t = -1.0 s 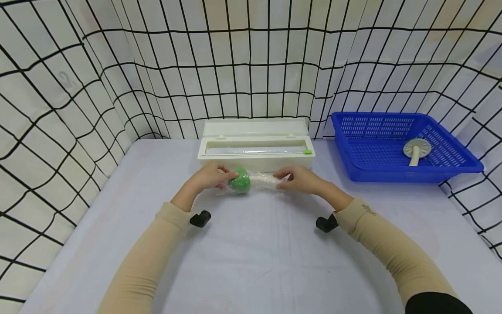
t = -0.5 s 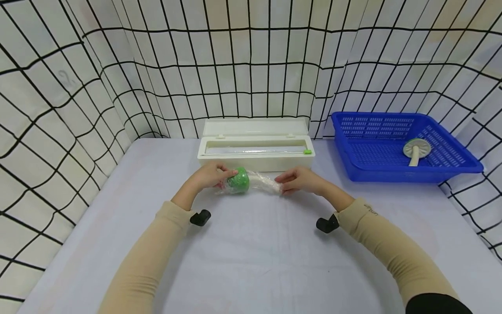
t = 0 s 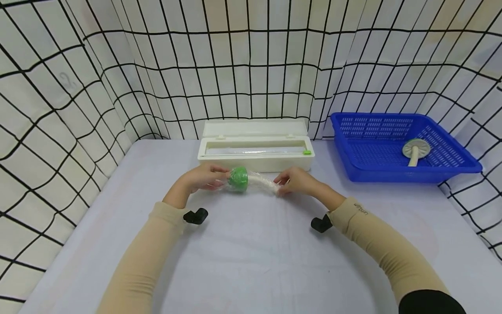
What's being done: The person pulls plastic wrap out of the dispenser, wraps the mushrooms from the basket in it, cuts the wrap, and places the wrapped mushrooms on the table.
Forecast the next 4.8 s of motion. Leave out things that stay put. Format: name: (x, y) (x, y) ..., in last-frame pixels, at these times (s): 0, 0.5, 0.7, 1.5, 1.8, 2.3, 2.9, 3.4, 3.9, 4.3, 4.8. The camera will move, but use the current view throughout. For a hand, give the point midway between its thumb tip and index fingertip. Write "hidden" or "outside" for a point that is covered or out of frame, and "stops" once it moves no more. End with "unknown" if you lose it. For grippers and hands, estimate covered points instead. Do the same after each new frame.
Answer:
right hand: (266, 189) (268, 191) (270, 191) (270, 192) (268, 189) (266, 189) (267, 188) (264, 190) (262, 191) (260, 197) (263, 195)

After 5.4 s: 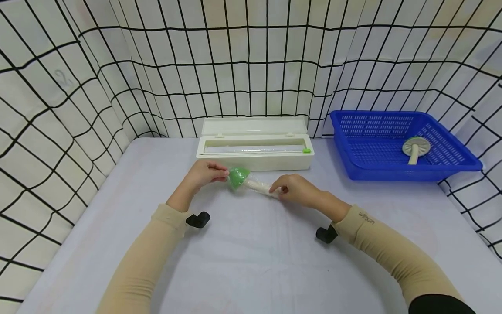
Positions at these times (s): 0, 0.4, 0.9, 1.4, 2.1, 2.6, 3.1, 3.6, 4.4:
green-capped toy mushroom in plastic wrap: (249, 183) (247, 183) (247, 184) (246, 185) (231, 187) (219, 187) (197, 183) (179, 175) (161, 163)
left hand: (219, 172) (223, 172) (225, 178) (225, 179) (208, 175) (194, 174) (176, 166) (157, 159) (142, 150)
right hand: (264, 195) (259, 202) (256, 205) (258, 206) (273, 170) (287, 154) (290, 149) stops

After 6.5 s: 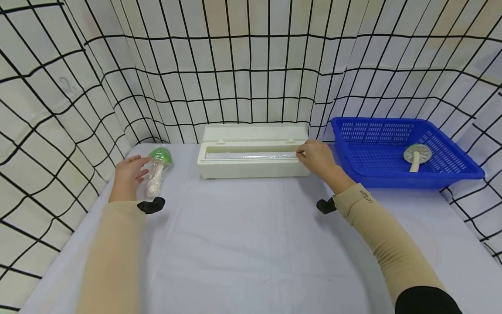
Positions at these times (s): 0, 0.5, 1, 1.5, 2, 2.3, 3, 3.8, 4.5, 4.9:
left hand: (136, 157) (135, 150) (154, 142) (195, 145) (214, 149) (217, 150) (219, 154) (212, 149) (205, 143) (203, 138)
right hand: (288, 154) (289, 153) (289, 152) (288, 152) (287, 150) (287, 148) (289, 143) (289, 142) (293, 135) (296, 130)

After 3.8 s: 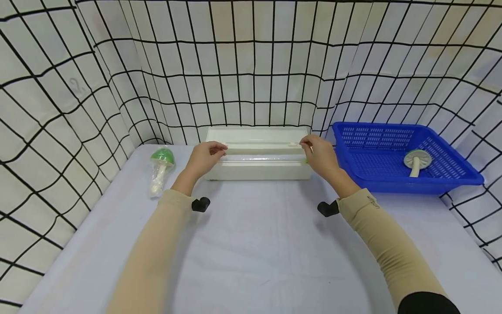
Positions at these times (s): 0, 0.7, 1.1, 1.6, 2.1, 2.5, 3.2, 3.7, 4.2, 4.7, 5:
sheet of clear plastic wrap: (261, 154) (260, 150) (260, 148) (262, 145) (261, 142) (262, 140) (261, 139) (260, 138) (261, 136) stops
left hand: (215, 151) (208, 144) (207, 140) (204, 134) (204, 127) (201, 124) (195, 121) (190, 124) (188, 120) (188, 113) (186, 112)
right hand: (291, 145) (295, 138) (298, 134) (301, 129) (304, 125) (307, 123) (311, 116) (312, 113) (316, 110) (322, 107) (325, 106)

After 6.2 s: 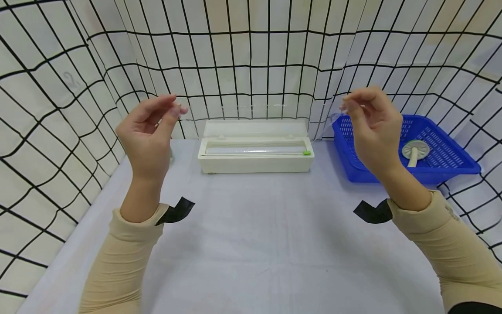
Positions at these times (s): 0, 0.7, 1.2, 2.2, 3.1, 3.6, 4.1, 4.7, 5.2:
sheet of clear plastic wrap: (260, 127) (262, 140) (262, 163) (263, 201) (260, 213) stops
left hand: (169, 104) (167, 124) (174, 158) (190, 231) (201, 254) (205, 255) stops
right hand: (337, 101) (344, 121) (346, 171) (329, 238) (308, 259) (303, 262) (303, 260) (305, 260) (310, 242)

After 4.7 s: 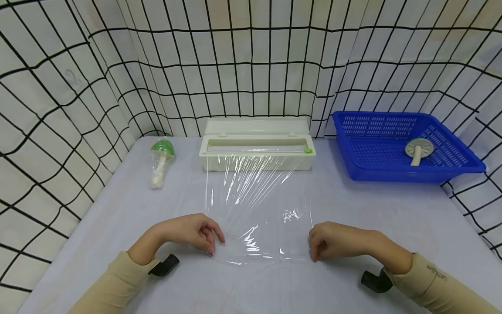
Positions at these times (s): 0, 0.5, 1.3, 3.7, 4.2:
right hand: (306, 258) (311, 241) (368, 147) unknown

